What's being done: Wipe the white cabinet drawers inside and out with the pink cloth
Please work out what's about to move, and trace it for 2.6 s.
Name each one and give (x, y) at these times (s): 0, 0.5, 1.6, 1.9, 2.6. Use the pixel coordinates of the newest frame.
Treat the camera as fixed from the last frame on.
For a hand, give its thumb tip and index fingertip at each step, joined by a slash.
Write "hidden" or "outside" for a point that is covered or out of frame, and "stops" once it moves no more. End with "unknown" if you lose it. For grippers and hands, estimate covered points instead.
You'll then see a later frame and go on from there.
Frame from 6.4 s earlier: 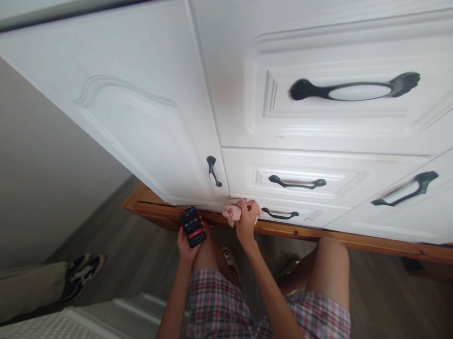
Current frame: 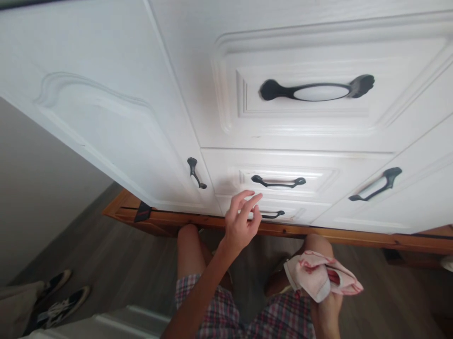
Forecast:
pink cloth: (319, 276) (326, 285) (293, 222) (275, 189) hidden
white drawer with black handle: (280, 178) (280, 178) (286, 218) (289, 239) (295, 263)
left hand: (253, 209)/(259, 198) (281, 199)/(283, 184) (290, 256)/(294, 249) (296, 294)/(304, 282) outside
right hand: (314, 272)/(324, 259) (325, 281)/(335, 268) unknown

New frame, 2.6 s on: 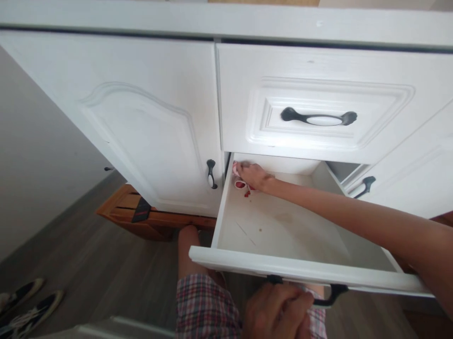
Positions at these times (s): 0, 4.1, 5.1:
pink cloth: hidden (239, 166) (257, 165)
white drawer with black handle: (301, 247) (300, 242) (300, 236)

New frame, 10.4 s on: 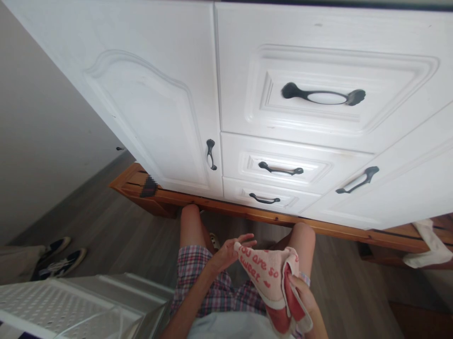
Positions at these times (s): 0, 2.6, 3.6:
pink cloth: hidden (245, 152) (317, 221)

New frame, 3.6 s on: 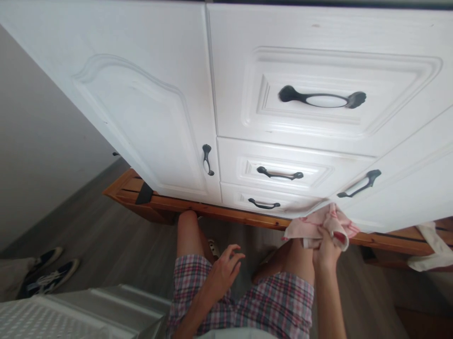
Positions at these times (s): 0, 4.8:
pink cloth: (320, 227) (258, 247)
white drawer with black handle: (265, 202) (264, 241)
left hand: (237, 264)/(246, 259) (259, 289)/(266, 276)
right hand: (315, 231)/(330, 226) (266, 248)/(249, 245)

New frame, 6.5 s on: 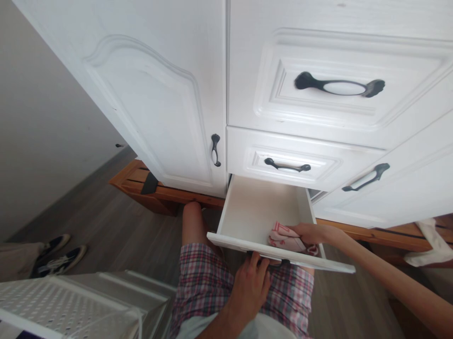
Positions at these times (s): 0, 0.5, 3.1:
pink cloth: (287, 239) (278, 237) hidden
right hand: (300, 242)/(284, 238) (289, 247)/(289, 248) unknown

